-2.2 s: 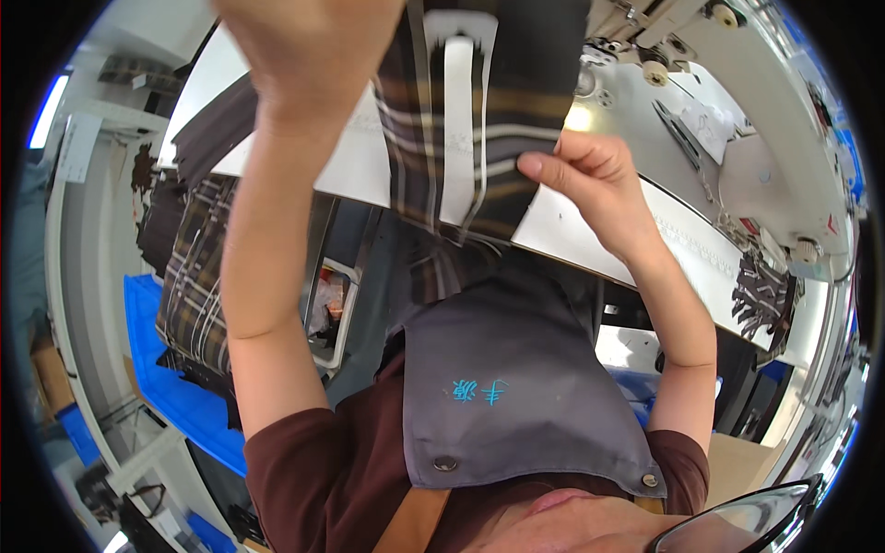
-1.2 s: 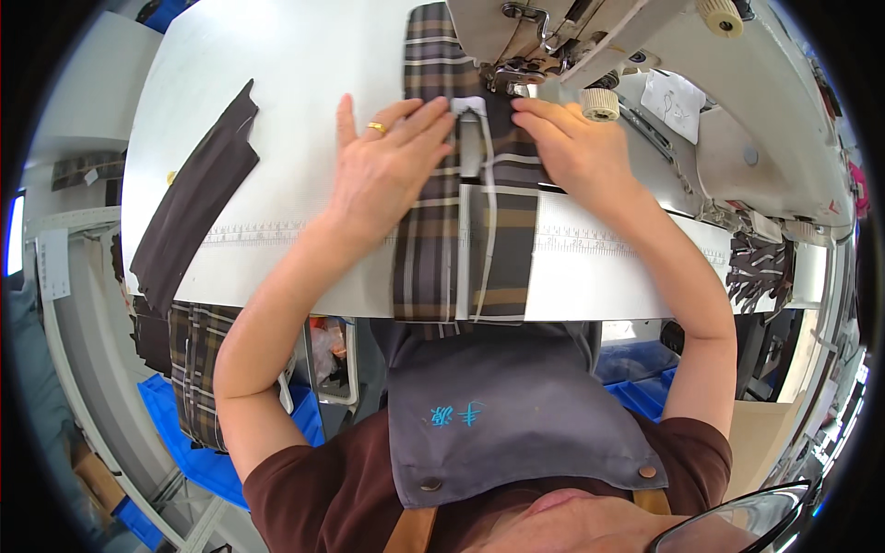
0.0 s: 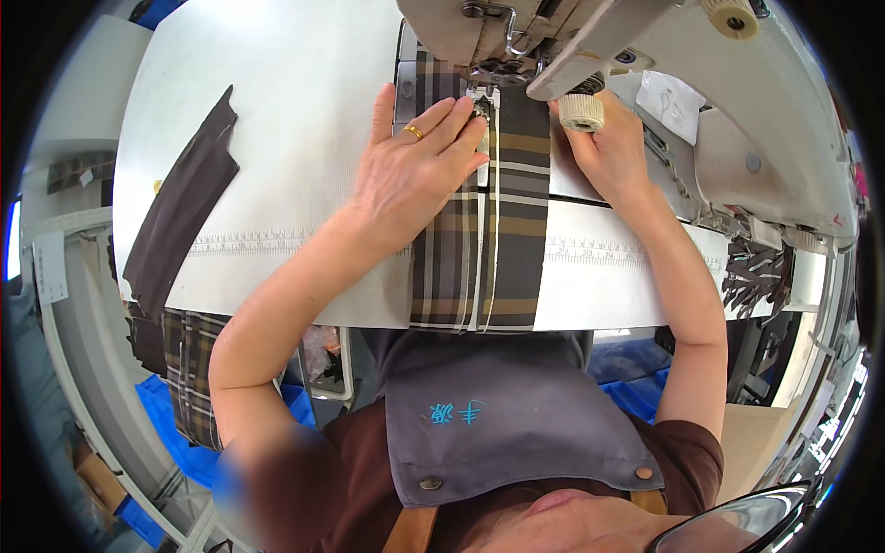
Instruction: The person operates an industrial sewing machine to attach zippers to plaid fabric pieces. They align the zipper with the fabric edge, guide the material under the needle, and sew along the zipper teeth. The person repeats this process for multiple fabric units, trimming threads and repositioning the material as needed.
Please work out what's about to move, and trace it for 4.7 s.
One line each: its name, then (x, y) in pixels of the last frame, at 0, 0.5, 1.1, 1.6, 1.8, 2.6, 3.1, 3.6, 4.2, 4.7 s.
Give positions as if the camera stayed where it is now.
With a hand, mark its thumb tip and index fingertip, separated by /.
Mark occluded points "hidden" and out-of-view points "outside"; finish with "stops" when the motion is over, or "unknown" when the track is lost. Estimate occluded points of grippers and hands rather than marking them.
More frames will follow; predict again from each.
plaid fabric panel with slot: (480, 228) (461, 208) (447, 196) (505, 176) (484, 186) (466, 225) stops
dark brown metal-toothed zipper: hidden hidden (743, 256) (716, 257) (701, 256) (704, 251) (742, 283) (603, 327) (521, 314) (494, 233)
left hand: (473, 156)/(477, 122) (452, 150)/(460, 116) (436, 140)/(445, 109) (548, 238)/(578, 219) (546, 240)/(572, 221) (693, 265)/(696, 218) (704, 244)/(709, 210) (494, 383)/(491, 378) (494, 375)/(525, 335) (505, 289)/(517, 230)
right hand: (558, 106)/(555, 98) (575, 155)/(568, 138) (738, 269)/(744, 260) (694, 244)/(704, 234) (682, 260)/(694, 257) (716, 247)/(708, 243) (754, 277)/(748, 269) (644, 286)/(677, 283) (540, 268)/(524, 237) (523, 174)/(495, 141)

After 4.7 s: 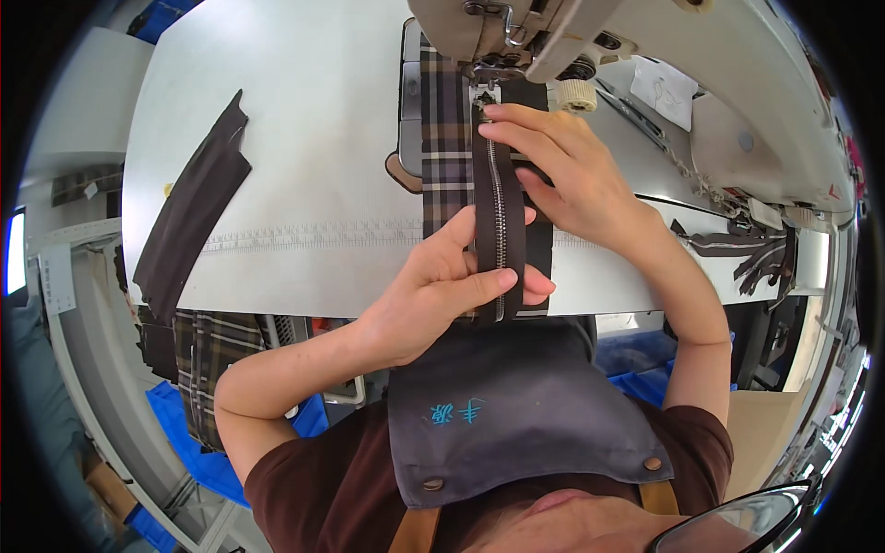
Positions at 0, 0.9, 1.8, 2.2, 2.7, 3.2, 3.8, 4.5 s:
dark brown fabric strip: (194, 205) (194, 205) (194, 205) (194, 205) (190, 215) (369, 255) (421, 218) (440, 223)
left hand: (512, 273)/(521, 218) (454, 138)/(464, 118) (453, 142)/(476, 118) (439, 143)/(470, 123) (224, 177)/(209, 174) (328, 242)/(362, 197) (407, 164)/(450, 124) (440, 142)/(475, 113)
right hand: (524, 165)/(496, 134) (506, 147)/(498, 131) (509, 141)/(498, 123) (503, 145)/(500, 120) (508, 139)/(501, 116) (497, 144)/(495, 122) (498, 150)/(498, 125) (497, 155)/(497, 126)

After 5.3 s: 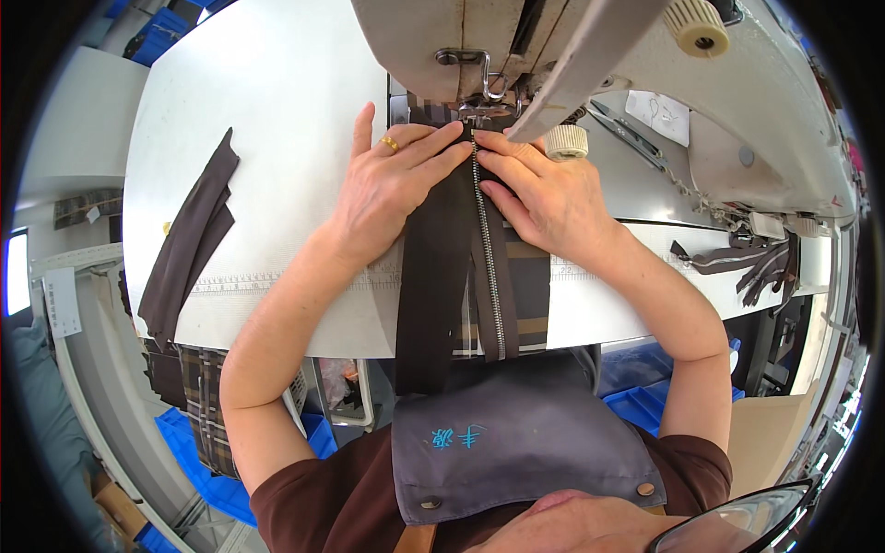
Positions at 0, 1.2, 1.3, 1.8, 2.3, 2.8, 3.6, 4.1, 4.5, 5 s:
left hand: (428, 174)/(464, 143) (440, 188)/(467, 148) (441, 190)/(467, 150) (423, 178)/(470, 141) (435, 182)/(466, 143) (427, 179)/(469, 139) (445, 189)/(467, 141) (440, 187)/(473, 147) (436, 181)/(473, 146) (416, 180)/(472, 152)
right hand: (490, 188)/(488, 158) (488, 195)/(494, 146) (488, 194)/(495, 146) (549, 197)/(559, 135) unknown

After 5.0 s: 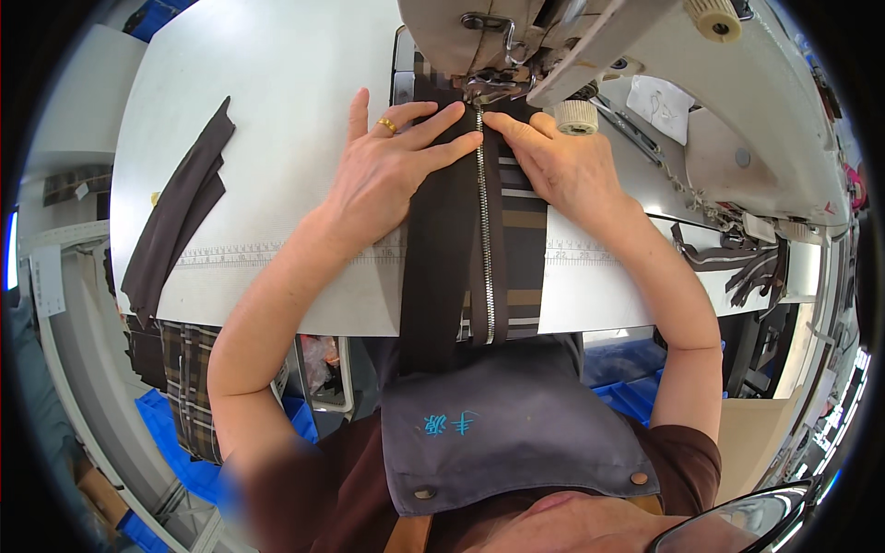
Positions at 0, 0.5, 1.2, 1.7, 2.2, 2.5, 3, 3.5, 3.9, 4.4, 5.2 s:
plaid fabric panel with slot: (519, 239) (519, 240) (516, 236) (523, 245) (524, 252) (523, 253) (525, 257) (521, 263) (517, 262) (518, 239) (515, 244)
dark brown metal-toothed zipper: (485, 235) (486, 232) (487, 226) (496, 238) (500, 244) (500, 247) (499, 250) (492, 256) (482, 254) (481, 234) (482, 231)
left hand: (413, 158)/(471, 134) (418, 150)/(472, 125) (445, 320)/(460, 284) (445, 322)/(453, 301) (442, 323)/(453, 300) (447, 328)/(461, 302) (431, 329)/(455, 300) (437, 329)/(457, 301) (444, 330)/(462, 304) (430, 324)/(458, 305) (464, 167)/(477, 125)
right hand: (518, 144)/(494, 117) (525, 140)/(484, 101) (505, 337)/(484, 322) (485, 342)/(472, 325) (483, 344)/(472, 325) (492, 342)/(475, 327) (514, 350)/(500, 341) (495, 359)/(486, 350) (484, 359)/(483, 350) (504, 339)/(483, 316) (501, 343)/(480, 324)

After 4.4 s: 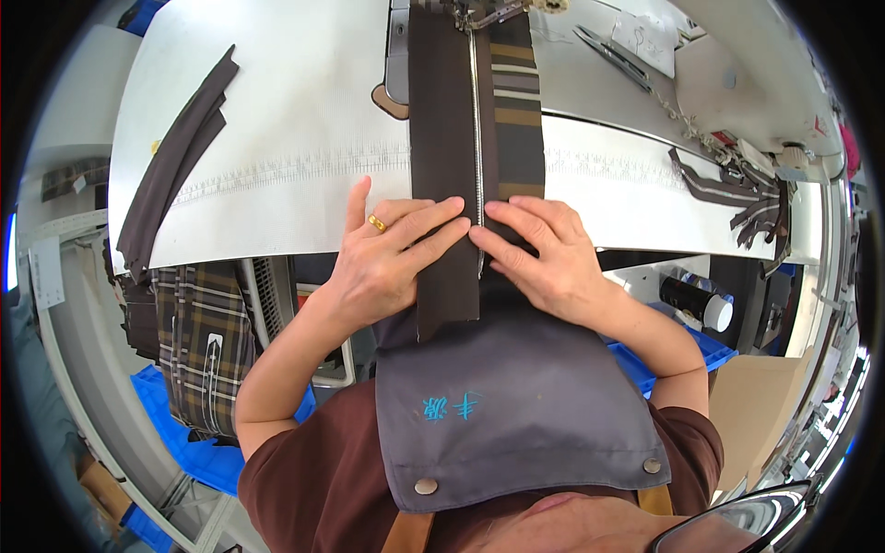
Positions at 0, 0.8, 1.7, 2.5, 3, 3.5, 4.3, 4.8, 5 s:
plaid fabric panel with slot: (516, 155) (513, 165) (510, 132) (493, 87) (465, 124) (465, 121) (465, 107) stops
dark brown metal-toothed zipper: (478, 152) (479, 151) (476, 120) (474, 58) (470, 45) stops
dark brown fabric strip: (442, 163) (444, 164) (441, 136) (441, 75) (435, 40) (436, 31) (434, 13) stops
left hand: (428, 249)/(457, 224) (459, 96)/(470, 57) (445, 105)/(454, 65) (449, 107)/(457, 62) (452, 95)/(461, 58) (449, 85)/(458, 63) (450, 59)/(461, 43) stops
right hand: (507, 264)/(484, 234) (505, 269)/(481, 244) (491, 255)/(479, 212) (491, 150)/(477, 118) (496, 106)/(476, 79) (501, 103)/(477, 77) (507, 32)/(502, 48) (502, 36)/(489, 45) (505, 34)/(490, 42)

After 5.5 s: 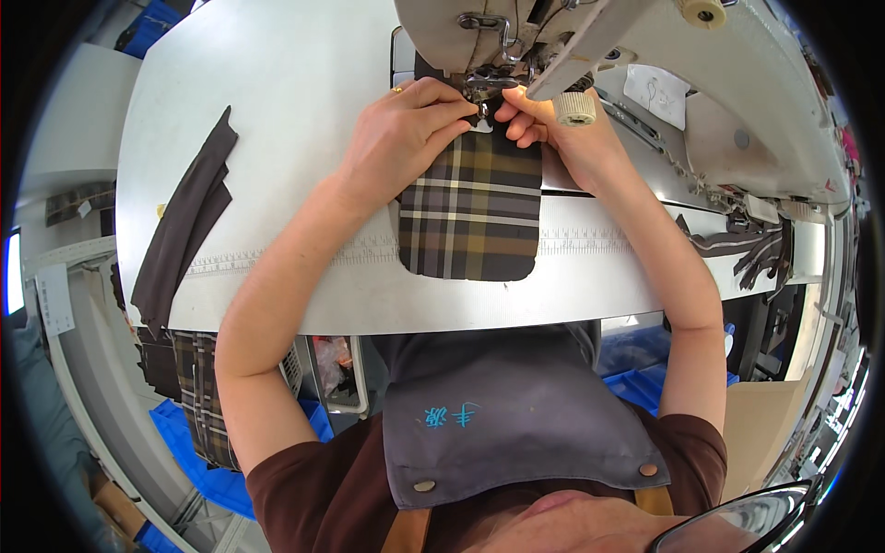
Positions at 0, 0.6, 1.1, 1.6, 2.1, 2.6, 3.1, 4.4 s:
plaid fabric panel with slot: (472, 170) (468, 167) (467, 166) (463, 170) (469, 164) (463, 169) (438, 166) (416, 183)
dark brown metal-toothed zipper: (483, 108) (481, 106) (479, 105) hidden hidden hidden (416, 136) (369, 161)
dark brown fabric strip: (436, 72) (435, 71) (439, 78) hidden hidden hidden (377, 143) (335, 174)
left hand: (463, 123)/(469, 108) (460, 123)/(471, 111) (449, 119)/(455, 104) (436, 112)/(446, 99) (444, 112)/(451, 99) (437, 112)/(448, 98) (384, 250)/(397, 234) (365, 279)/(377, 264)
right hand: (513, 95)/(498, 103) (522, 89)/(507, 105) (517, 120)/(509, 100) (845, 205)/(846, 195) (847, 222)/(839, 205) unknown

